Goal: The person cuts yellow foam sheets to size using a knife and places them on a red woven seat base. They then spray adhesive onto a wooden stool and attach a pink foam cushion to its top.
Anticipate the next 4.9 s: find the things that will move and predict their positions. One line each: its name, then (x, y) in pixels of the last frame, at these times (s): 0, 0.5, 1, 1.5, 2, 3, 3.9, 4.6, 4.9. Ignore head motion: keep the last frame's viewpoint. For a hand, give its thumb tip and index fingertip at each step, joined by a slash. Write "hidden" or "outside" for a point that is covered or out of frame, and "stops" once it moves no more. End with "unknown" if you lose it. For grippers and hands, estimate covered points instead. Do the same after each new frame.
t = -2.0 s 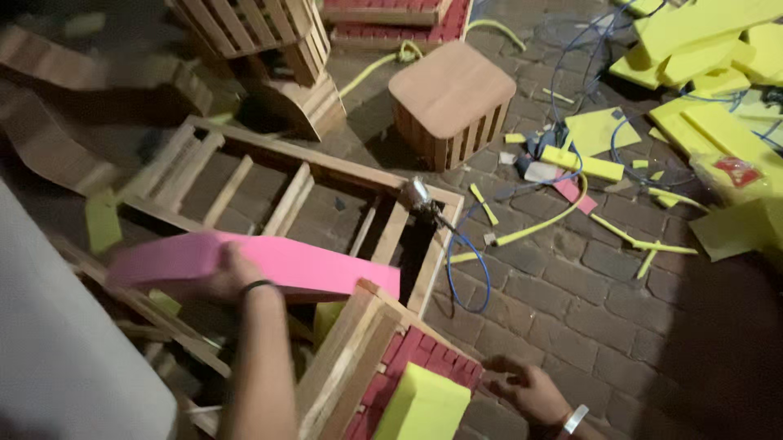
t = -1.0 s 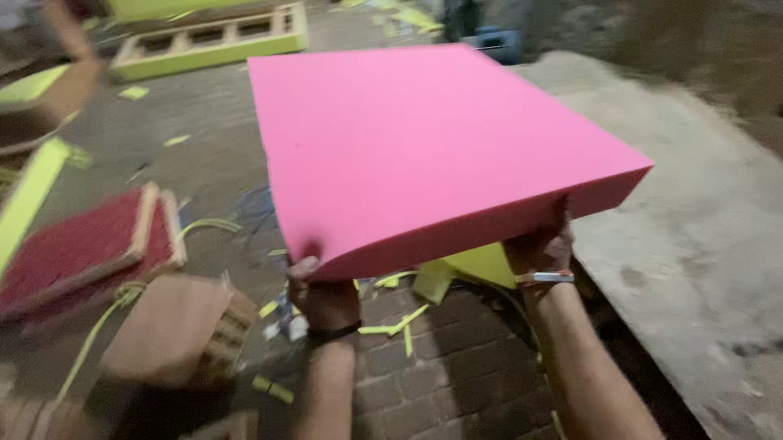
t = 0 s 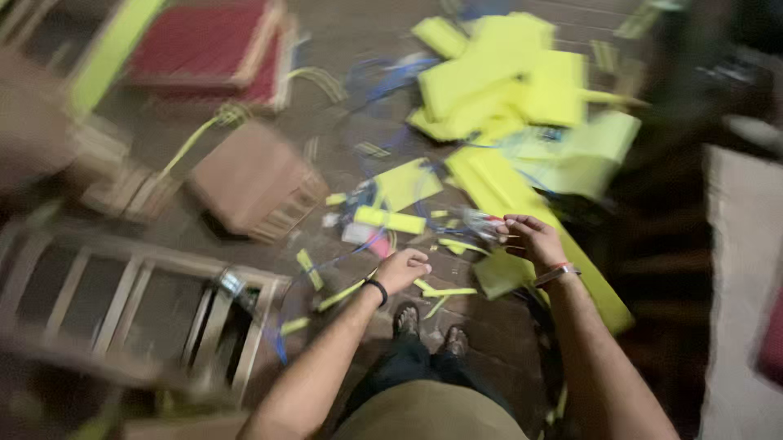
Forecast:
slatted wooden stool: (257, 181) (257, 181) (257, 181) (259, 175) (262, 185) outside outside outside outside
left hand: (428, 270)/(424, 261) (277, 280)/(280, 284) (250, 237)/(248, 239) (248, 217)/(251, 224) (224, 222)/(223, 231) (402, 306)/(430, 289) outside outside/(580, 412) (359, 331)/(355, 311)
right hand: (511, 224)/(504, 220) (326, 198)/(325, 199) (298, 187)/(310, 179) (298, 174)/(316, 157) (330, 185)/(336, 183) outside outside outside outside

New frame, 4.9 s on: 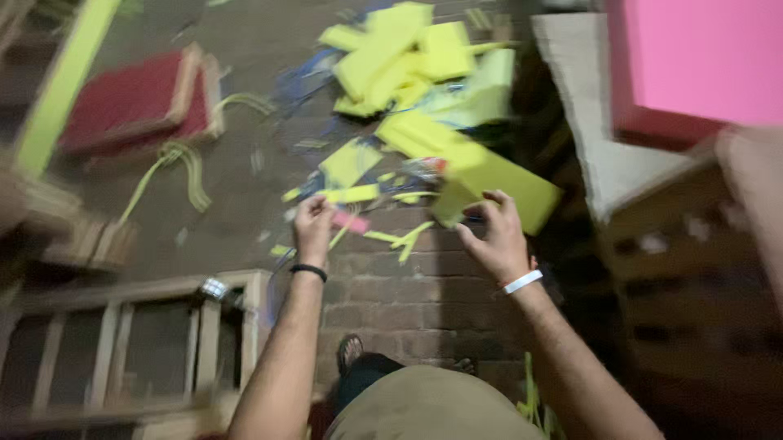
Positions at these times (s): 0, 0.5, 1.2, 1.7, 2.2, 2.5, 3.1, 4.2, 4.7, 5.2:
metal adhesive spray gun: (218, 292) (218, 292) (219, 294) (219, 281) (358, 170) outside outside outside hidden hidden
blue air hose: (267, 219) (267, 219) (267, 219) (250, 267) (218, 215) (395, 315) (566, 285) (655, 236) (689, 327) (662, 381)
left hand: (335, 205)/(327, 195) (225, 315)/(225, 315) (258, 302)/(249, 310) (250, 311)/(255, 315) (340, 264)/(342, 247) (394, 324)/(392, 318) (576, 286)/(565, 265) (680, 223)/(674, 210) (719, 320)/(714, 302) (694, 387)/(692, 362)
right hand: (458, 229)/(469, 212) (239, 281)/(239, 268) (251, 282)/(251, 271) (272, 281)/(274, 277) (338, 221)/(356, 207) (695, 278)/(685, 270) outside outside outside outside

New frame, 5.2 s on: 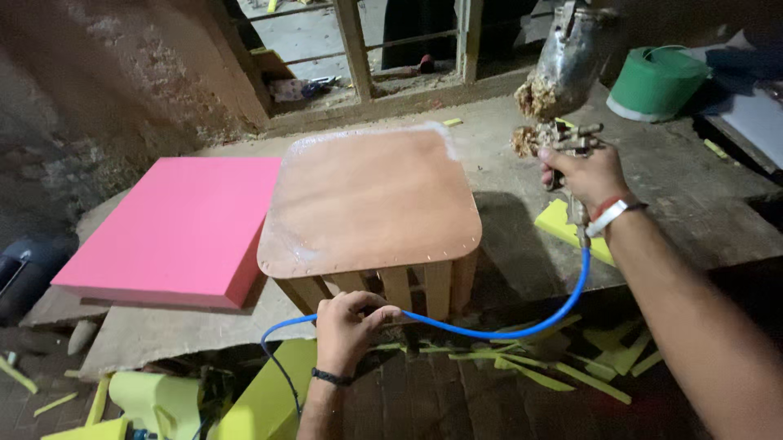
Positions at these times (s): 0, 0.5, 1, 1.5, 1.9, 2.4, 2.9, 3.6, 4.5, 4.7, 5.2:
metal adhesive spray gun: (563, 116) (579, 180) (500, 223) (380, 203) (418, 199) (447, 149) (496, 187) (576, 241) (592, 239) (598, 240) (534, 140)
blue air hose: (404, 314) (424, 367) (305, 417) (216, 422) (230, 411) (253, 372) (286, 374) (325, 401) (341, 395) (346, 400) (325, 359)
left hand: (398, 309)/(383, 306) (418, 349)/(402, 341) (329, 388)/(318, 375) (255, 393)/(246, 381) (273, 382)/(267, 370) (288, 353)/(280, 346) (319, 352)/(310, 341) (359, 369)/(349, 357) (368, 369)/(357, 354) (374, 371)/(364, 355) (344, 344)/(332, 334)
right hand: (543, 153)/(546, 155) (564, 227)/(567, 226) (482, 272)/(486, 267) (375, 246)/(379, 242) (410, 248)/(413, 242) (435, 199)/(439, 193) (475, 237)/(479, 234) (545, 292)/(556, 280) (559, 286)/(569, 278) (566, 292)/(577, 282) (509, 191)/(512, 187)

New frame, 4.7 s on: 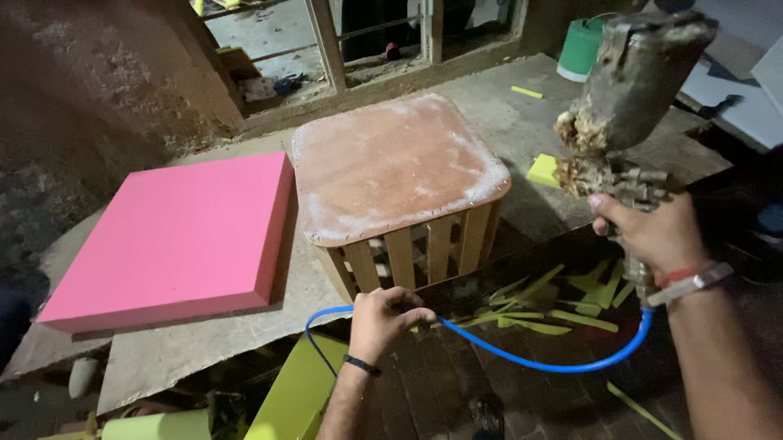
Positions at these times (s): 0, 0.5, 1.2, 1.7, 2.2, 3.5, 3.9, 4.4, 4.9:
metal adhesive spray gun: (614, 149) (546, 76) (495, 167) (646, 145) (530, 72) (596, 159) (528, 116) (289, 342) outside
blue air hose: (440, 320) (403, 303) (402, 342) (446, 337) (389, 312) (424, 351) (409, 349) outside outside
left hand: (433, 314)/(417, 304) (396, 298)/(379, 294) (381, 339)/(364, 328) (433, 333)/(419, 322) (380, 307)/(365, 305) (410, 353)/(392, 343) (407, 341)/(388, 336) outside outside
right hand: (594, 200)/(601, 190) (528, 126)/(530, 122) (497, 218)/(497, 213) (614, 198)/(622, 181) (509, 124)/(513, 116) (572, 202)/(583, 189) (516, 172)/(512, 162) (342, 374)/(331, 373) outside

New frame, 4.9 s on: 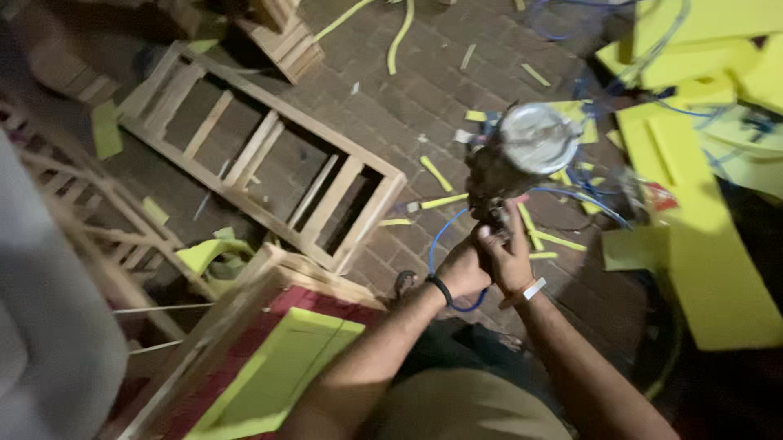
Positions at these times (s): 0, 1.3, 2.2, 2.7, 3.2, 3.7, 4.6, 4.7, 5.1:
metal adhesive spray gun: (514, 171) (369, 182) hidden hidden hidden hidden hidden hidden hidden
blue air hose: (434, 251) (452, 212) (452, 212) (452, 212) hidden hidden hidden hidden hidden
left hand: (494, 260)/(495, 235) (387, 219)/(373, 209) (688, 291)/(696, 284) outside outside outside outside outside outside
right hand: (480, 231)/(501, 195) (455, 233)/(455, 230) outside outside outside outside outside outside outside

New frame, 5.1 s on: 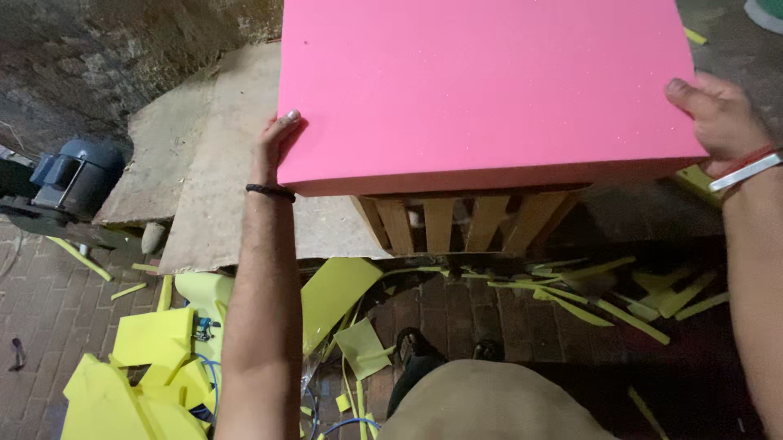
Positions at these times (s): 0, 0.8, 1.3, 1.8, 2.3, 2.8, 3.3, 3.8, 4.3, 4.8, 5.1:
pink foam cushion: (487, 61) (481, 84) (479, 86) (471, 82) (482, 58) (466, 49) stops
left hand: (291, 114)/(298, 107) (295, 126)/(306, 124) (293, 131)/(307, 129) (292, 133)/(302, 131) (303, 124)/(296, 113) (417, 115)/(402, 69) (430, 32)/(415, 3) (395, 74)/(388, 34) (455, 11)/outside (479, 43)/(480, 6) (501, 155)/(479, 90)
right hand: (675, 82)/(660, 79) (668, 96)/(662, 83) (660, 96)/(651, 88) (654, 100)/(648, 88) (638, 98)/(657, 84) (472, 93)/(479, 52) (493, 59)/(514, 9) (473, 113)/(497, 49) (470, 120)/(504, 59) (481, 103)/(522, 28) (538, 119)/(560, 59)

